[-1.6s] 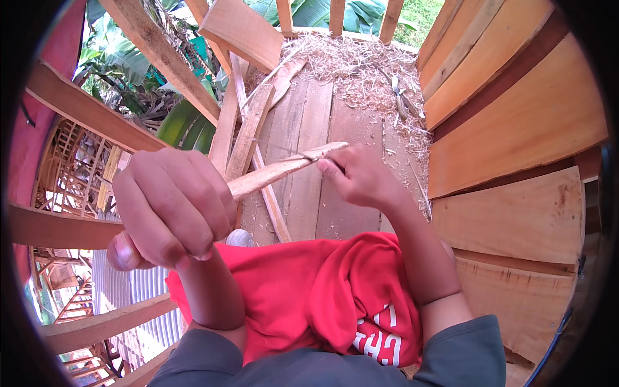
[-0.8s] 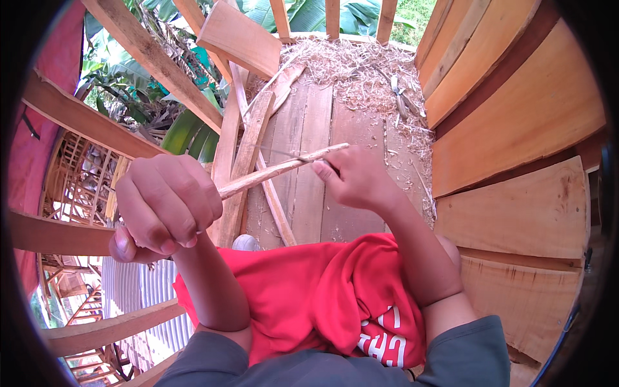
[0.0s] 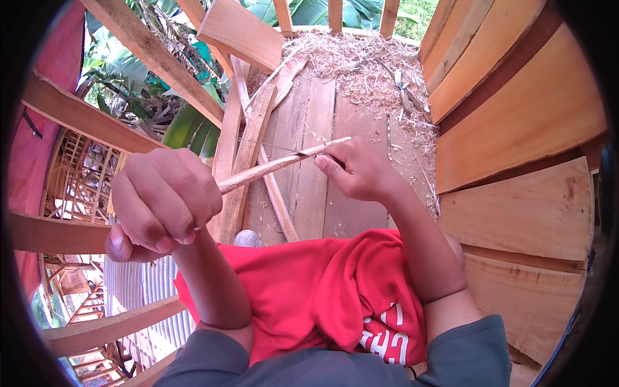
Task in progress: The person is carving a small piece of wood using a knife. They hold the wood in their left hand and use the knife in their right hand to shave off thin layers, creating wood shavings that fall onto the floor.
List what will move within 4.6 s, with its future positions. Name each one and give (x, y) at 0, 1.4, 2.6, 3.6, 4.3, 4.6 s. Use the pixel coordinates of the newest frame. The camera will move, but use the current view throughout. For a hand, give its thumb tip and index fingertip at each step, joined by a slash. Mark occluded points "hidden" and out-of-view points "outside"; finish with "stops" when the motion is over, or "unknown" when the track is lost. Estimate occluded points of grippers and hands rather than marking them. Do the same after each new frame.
tapered piece of wood: (240, 179) (229, 161) (221, 156) (220, 161) (213, 154) (211, 157)
thin-bladed carving knife: (300, 153) (324, 129) (302, 129) (295, 134) (324, 127) (321, 129)
left hand: (131, 244)/(161, 246) (109, 206)/(145, 205) (93, 195)/(128, 167) (94, 201)/(131, 173) (91, 197)/(124, 158) (95, 197)/(127, 169)
right hand: (323, 155)/(336, 165) (338, 139)/(344, 152) (316, 143)/(331, 160) (317, 142)/(328, 154) (338, 136)/(345, 146) (335, 135)/(340, 145)

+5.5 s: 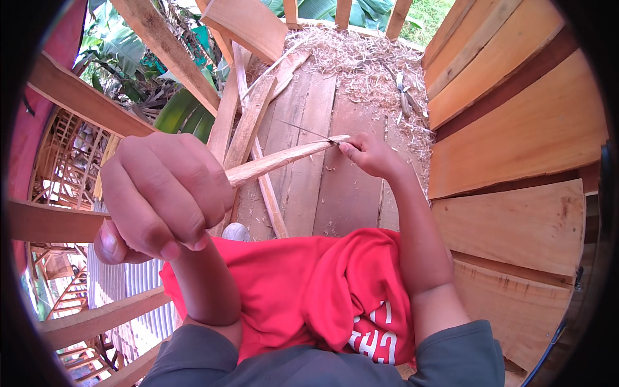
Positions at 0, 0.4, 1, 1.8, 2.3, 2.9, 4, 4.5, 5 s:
tapered piece of wood: (247, 171) (235, 173) (215, 149) (209, 152) (210, 157) (232, 162) (206, 149) (198, 147) (193, 142)
thin-bladed carving knife: (324, 137) (300, 146) (302, 125) (302, 121) (296, 131) (329, 132) (313, 124) stops
left hand: (131, 252)/(166, 254) (133, 252)/(161, 255) (81, 191)/(119, 145) (86, 190)/(119, 159) (90, 199)/(124, 185) (112, 219)/(150, 228) (80, 185)/(110, 159) (81, 181)/(110, 151) (84, 171)/(111, 147)
right hand: (341, 148)/(348, 158) (324, 154)/(330, 161) (318, 137)/(323, 152) (316, 132)/(322, 147) (315, 137)/(324, 149) (337, 138)/(347, 150) (329, 130)/(334, 142) stops

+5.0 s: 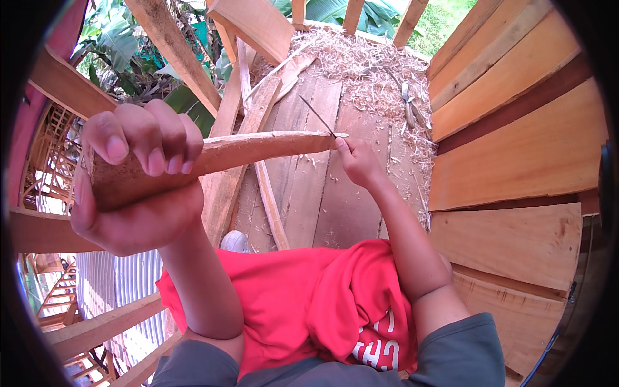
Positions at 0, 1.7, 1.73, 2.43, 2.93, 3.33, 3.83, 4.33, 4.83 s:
tapered piece of wood: (221, 153) (129, 167) (128, 167) (134, 169) (133, 171) (137, 171) (137, 171) (146, 170) (163, 175)
thin-bladed carving knife: (327, 128) (360, 137) (360, 159) (411, 134) (398, 153) (389, 147) (403, 176) (387, 176) (404, 133)
left hand: (78, 183)/(113, 153) (36, 258)/(36, 215) (36, 258)/(36, 215) (37, 251)/(39, 213) (39, 255)/(41, 216) (45, 256)/(39, 212) (46, 258)/(40, 216) (48, 246)/(45, 207) (43, 245)/(46, 200)
right hand: (343, 139)/(347, 151) (367, 162)/(369, 150) (369, 170)/(369, 159) (408, 158)/(410, 146) (400, 164)/(399, 154) (392, 164)/(391, 153) (411, 176)/(409, 167) (402, 171)/(401, 163) (396, 144)/(399, 141)

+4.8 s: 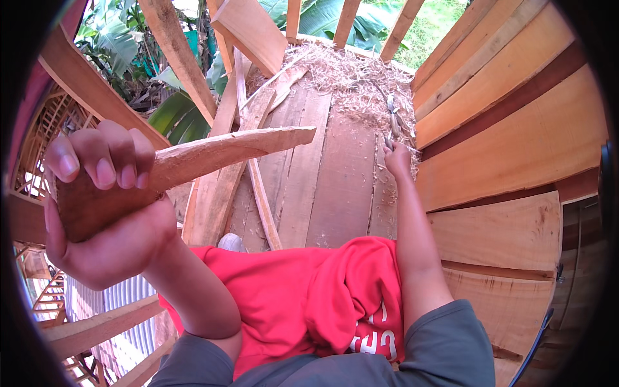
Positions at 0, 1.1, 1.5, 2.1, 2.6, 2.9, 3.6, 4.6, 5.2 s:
tapered piece of wood: (192, 160) (277, 154) (285, 152) (298, 162) (292, 163) (293, 158) (284, 155) (312, 170) (314, 160)
thin-bladed carving knife: (388, 141) (342, 149) (319, 129) (322, 135) (319, 136) (315, 139) (306, 133) (310, 141) (324, 134)
left hand: (54, 221)/(68, 172) (136, 168)/(194, 149) (132, 162)/(193, 145) (145, 177)/(214, 162) (145, 179)/(215, 166) (142, 171)/(209, 154) (132, 177)/(198, 152) (162, 207)/(244, 191) (148, 199)/(228, 157)
right hand: (380, 152)/(383, 150) (340, 155)/(341, 163) (328, 142)/(330, 162) (332, 145)/(332, 163) (333, 145)/(334, 161) (329, 146)/(328, 157) (323, 145)/(326, 159) (335, 152)/(341, 168) (330, 151)/(334, 171)

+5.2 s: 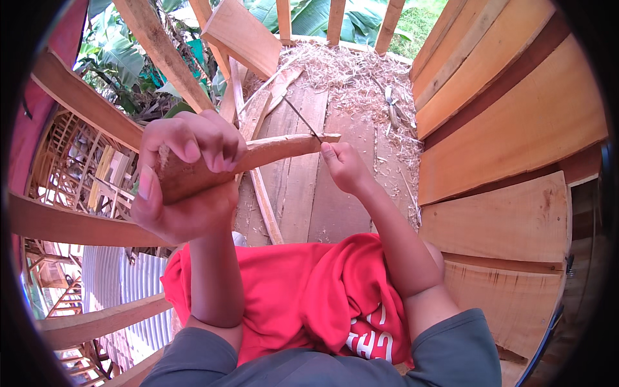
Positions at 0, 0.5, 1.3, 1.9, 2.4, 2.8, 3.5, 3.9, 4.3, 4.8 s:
tapered piece of wood: (256, 153) (268, 155) (258, 150) (252, 147) (243, 151) (258, 150) (258, 150) (249, 150) stops
thin-bladed carving knife: (312, 131) (310, 127) (317, 127) (297, 131) (291, 132) (312, 128) (317, 126) (292, 129) (312, 126) (308, 127)
left hand: (127, 192)/(184, 157) (138, 203)/(193, 165) (124, 199)/(183, 159) (134, 183)/(177, 157) (121, 191)/(165, 146) (128, 190)/(178, 144) (133, 190)/(183, 146) (126, 187)/(174, 146) (125, 182)/(175, 142) (125, 180)/(172, 144)
right hand: (319, 146)/(326, 166) (318, 143)/(324, 162) (325, 140)/(328, 156) (323, 139)/(325, 156) (312, 141)/(321, 163) (317, 142)/(323, 163) (322, 139)/(330, 159) (311, 143)/(316, 161) (318, 140)/(324, 156) (313, 140)/(316, 156)

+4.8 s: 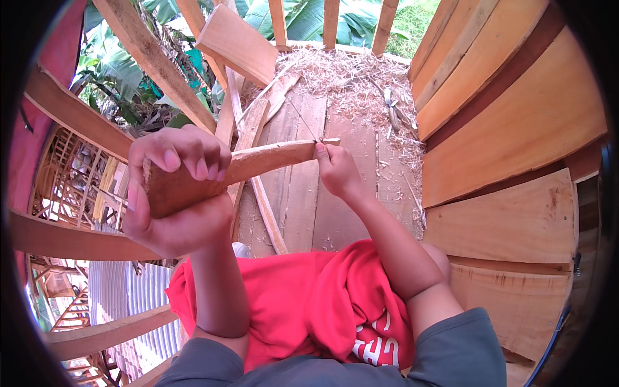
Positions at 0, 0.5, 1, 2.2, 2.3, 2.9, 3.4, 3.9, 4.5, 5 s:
tapered piece of wood: (243, 163) (242, 161) (240, 158) (240, 169) (240, 172) (295, 206) (286, 205) (281, 202) (302, 210) (302, 196)
thin-bladed carving knife: (310, 132) (317, 134) (311, 129) (281, 150) (280, 152) (289, 156) (280, 169) (288, 164) (284, 164) (299, 146)
left hand: (121, 201)/(166, 162) (119, 193)/(163, 156) (117, 188)/(160, 154) (93, 177)/(144, 159) (99, 180)/(154, 195) (142, 227)/(220, 256) (140, 229)/(204, 262) (131, 217)/(193, 252) (157, 249)/(222, 275) (140, 235)/(216, 267)
right hand: (316, 146)/(320, 161) (329, 145)/(331, 161) (326, 140)/(329, 159) (305, 160)/(318, 180) (300, 166)/(314, 186) (321, 159)/(331, 181) (307, 177)/(322, 196) (306, 173)/(318, 193) (314, 170)/(321, 189) (312, 169)/(319, 187)

